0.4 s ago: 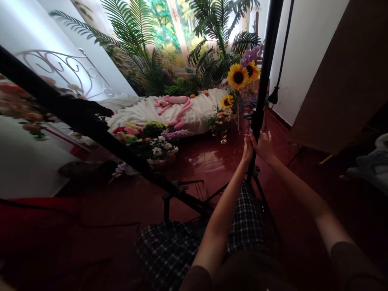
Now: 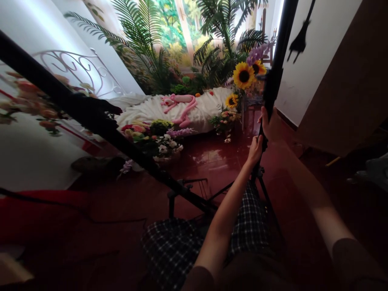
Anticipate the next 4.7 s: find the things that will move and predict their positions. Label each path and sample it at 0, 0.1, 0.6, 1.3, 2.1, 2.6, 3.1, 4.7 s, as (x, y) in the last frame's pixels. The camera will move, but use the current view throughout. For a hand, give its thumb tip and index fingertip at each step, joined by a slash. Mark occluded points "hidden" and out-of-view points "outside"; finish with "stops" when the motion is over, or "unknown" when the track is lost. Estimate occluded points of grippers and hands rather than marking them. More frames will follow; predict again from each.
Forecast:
black light stand: (138, 158) (138, 158) (138, 158) (138, 158) (138, 158) (138, 158) (138, 158) (138, 148)
black light stand: (267, 113) (267, 112) (269, 112) (269, 114) (268, 113) (269, 116) (269, 116) (190, 174)
left hand: (260, 134)/(262, 139) (262, 133)/(263, 141) (263, 134)/(262, 142) (262, 134)/(262, 141) (262, 135)/(262, 142) (262, 135)/(262, 142) (262, 135)/(263, 142) (149, 162)/(160, 166)
right hand: (262, 113)/(263, 115) (264, 97)/(264, 98) (274, 130)/(270, 131) (274, 134)/(272, 134) (268, 133)/(269, 132) (276, 132)/(272, 137) (276, 127)/(270, 137) unknown

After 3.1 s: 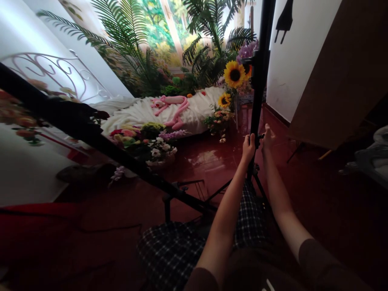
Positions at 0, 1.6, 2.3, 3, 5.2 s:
black light stand: (130, 162) (127, 151) (129, 152) (125, 152) (133, 166)
black light stand: (256, 113) (174, 174) stops
left hand: (254, 132)/(254, 139) (138, 166)/(151, 169) (129, 172)/(150, 171) (130, 172)/(153, 171) (126, 172)/(151, 169)

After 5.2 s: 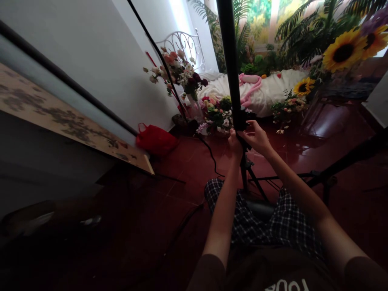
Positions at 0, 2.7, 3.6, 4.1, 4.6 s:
black light stand: (358, 152) outside outside outside outside
left hand: (229, 128)/(241, 134) outside/(385, 132) outside/(386, 138) outside/(386, 138) outside/(385, 138)
right hand: (236, 131)/(243, 127) (356, 199)/(352, 204) (378, 135)/outside (383, 135)/(381, 146) (387, 138)/(378, 144)

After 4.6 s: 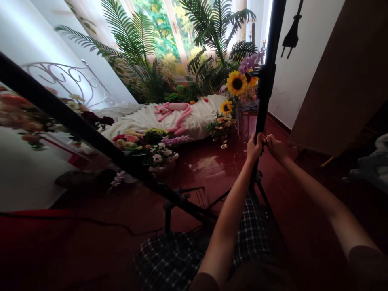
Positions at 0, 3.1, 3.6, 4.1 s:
black light stand: (262, 115) (260, 127) stops
left hand: (261, 133)/(263, 139) (250, 132)/(257, 136) unknown
right hand: (266, 137)/(266, 142) (268, 145)/(264, 139) (263, 135)/(266, 136) unknown

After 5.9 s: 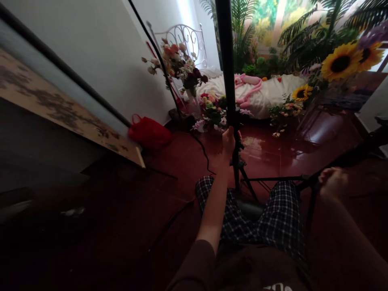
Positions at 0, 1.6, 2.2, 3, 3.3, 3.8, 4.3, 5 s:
black light stand: (232, 121) (233, 120) (235, 120) (232, 108) (231, 108) (233, 112) (235, 113) (233, 116)
left hand: (228, 126)/(239, 137) (220, 124)/(236, 132) (236, 134)/(235, 133) (232, 83)/(233, 86) (230, 83)/(234, 89) (231, 104)/(239, 112) (234, 106)/(240, 116) (243, 124)/(240, 128)

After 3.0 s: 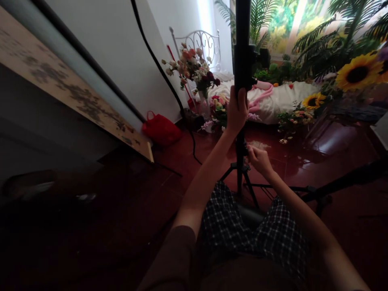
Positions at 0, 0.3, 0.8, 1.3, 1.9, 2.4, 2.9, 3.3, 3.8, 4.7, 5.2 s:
black light stand: (241, 113) (240, 113) (242, 117) (244, 118) (242, 121) (241, 129) stops
black light stand: (361, 175) (361, 175) (361, 175) (361, 175) (361, 175) (361, 175) (361, 175) outside outside outside outside
left hand: (244, 90)/(245, 93) (242, 90)/(245, 95) (241, 109)/(248, 118) (244, 112)/(249, 122) (251, 130)/(247, 133) (252, 186)/(247, 174) (351, 167)/(350, 158) outside/(386, 162) outside/(387, 161) outside outside
right hand: (247, 145)/(249, 157) (243, 152)/(250, 157) (250, 148)/(242, 153) (247, 149)/(254, 151) (260, 162)/(262, 167) (307, 207)/(307, 209) (345, 219)/(340, 221) outside/(377, 212) (377, 160)/(378, 172) (386, 166)/(385, 171) (373, 172)/outside

